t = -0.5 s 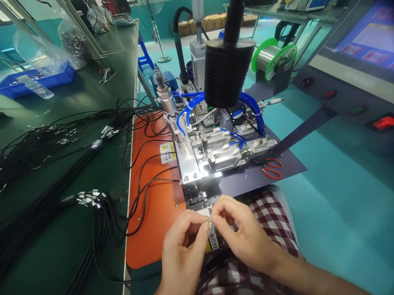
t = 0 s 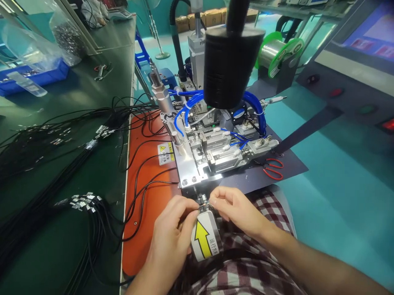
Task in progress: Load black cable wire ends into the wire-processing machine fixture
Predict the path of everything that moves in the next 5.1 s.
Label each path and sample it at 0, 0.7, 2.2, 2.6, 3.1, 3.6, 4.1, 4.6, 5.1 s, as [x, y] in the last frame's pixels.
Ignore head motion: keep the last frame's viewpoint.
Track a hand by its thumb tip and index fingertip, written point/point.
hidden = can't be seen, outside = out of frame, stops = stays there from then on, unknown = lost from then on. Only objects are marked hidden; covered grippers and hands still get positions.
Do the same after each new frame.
black cable with stripped wire ends: [202, 207] [201, 197] stops
left hand: [195, 210]/[201, 212] [191, 209]/[201, 198] [191, 209]/[201, 197] [191, 209]/[201, 198] [191, 211]/[201, 198] [192, 208]/[201, 197] [191, 210]/[201, 198] [192, 208]/[201, 200] [186, 214]/[199, 199]

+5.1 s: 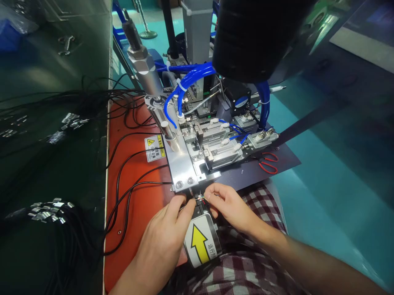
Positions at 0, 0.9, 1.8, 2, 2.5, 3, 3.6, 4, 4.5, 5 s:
black cable with stripped wire ends: [198, 198] [197, 199] [198, 200] [198, 201] [198, 199] [184, 206] [197, 199] [199, 200] [180, 209] [198, 198]
left hand: [181, 219]/[195, 200] [180, 220]/[195, 200] [183, 217]/[196, 201] [184, 217]/[196, 201] [180, 218]/[194, 201] [145, 233]/[168, 211] [185, 218]/[198, 202] [184, 218]/[199, 201] [163, 236]/[166, 210] [191, 218]/[196, 200]
right hand: [202, 193]/[206, 201] [204, 191]/[204, 196] [204, 202]/[207, 209] [208, 200]/[208, 208] [205, 192]/[207, 202] [203, 193]/[206, 201] [201, 192]/[205, 202] [201, 191]/[204, 201] [201, 192]/[205, 201] [203, 189]/[206, 202]

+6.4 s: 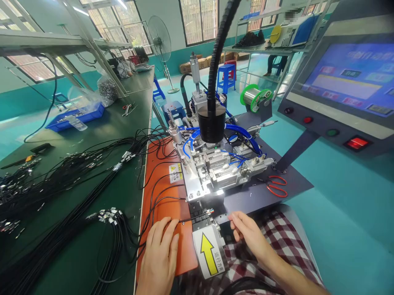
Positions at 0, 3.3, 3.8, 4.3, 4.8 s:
left hand: [174, 237]/[177, 221] [205, 232]/[211, 228] [211, 235]/[212, 216] [214, 230]/[215, 233] [211, 225]/[212, 230]
right hand: [232, 214]/[229, 224] [224, 221]/[220, 222] [213, 223]/[216, 231] [211, 230]/[218, 240] [211, 230]/[216, 240]

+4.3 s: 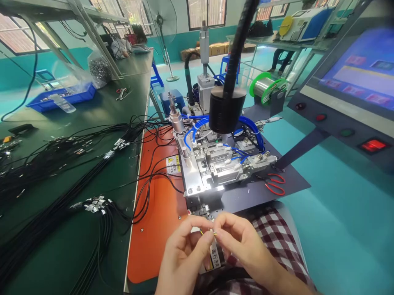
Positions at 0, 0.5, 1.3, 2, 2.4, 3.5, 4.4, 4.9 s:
black cable with stripped wire ends: [209, 232] [208, 226] [208, 226] [208, 229] [208, 229] [208, 230] [206, 207] [206, 207]
left hand: [215, 229]/[215, 231] [211, 222]/[210, 227] [209, 223]/[207, 232] [210, 224]/[208, 236] [209, 223]/[206, 237] [211, 226]/[207, 240] [199, 220]/[205, 210] [197, 218]/[204, 208]
right hand: [212, 229]/[218, 238] [209, 227]/[214, 237] [211, 221]/[213, 230] [211, 223]/[215, 234] [211, 223]/[213, 230] [208, 224]/[214, 236] [209, 201]/[215, 212] [208, 201]/[214, 210]

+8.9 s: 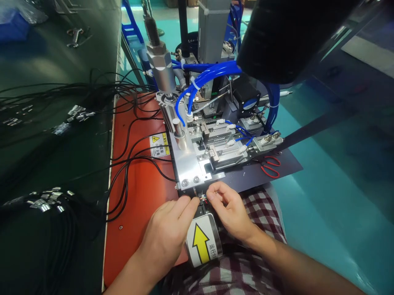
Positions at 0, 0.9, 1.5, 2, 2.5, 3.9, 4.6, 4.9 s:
black cable with stripped wire ends: [201, 198] [201, 198] [200, 198] [200, 198] [201, 198] [181, 209] [196, 200] [199, 199]
left hand: [190, 211]/[199, 200] [191, 211]/[200, 200] [191, 212]/[200, 201] [188, 213]/[199, 201] [186, 212]/[198, 200] [162, 230]/[170, 222] [177, 225]/[195, 204] [182, 215]/[196, 201]
right hand: [209, 193]/[209, 199] [209, 192]/[210, 199] [206, 195]/[204, 198] [207, 193]/[208, 200] [209, 202]/[209, 208] [205, 189]/[209, 202] stops

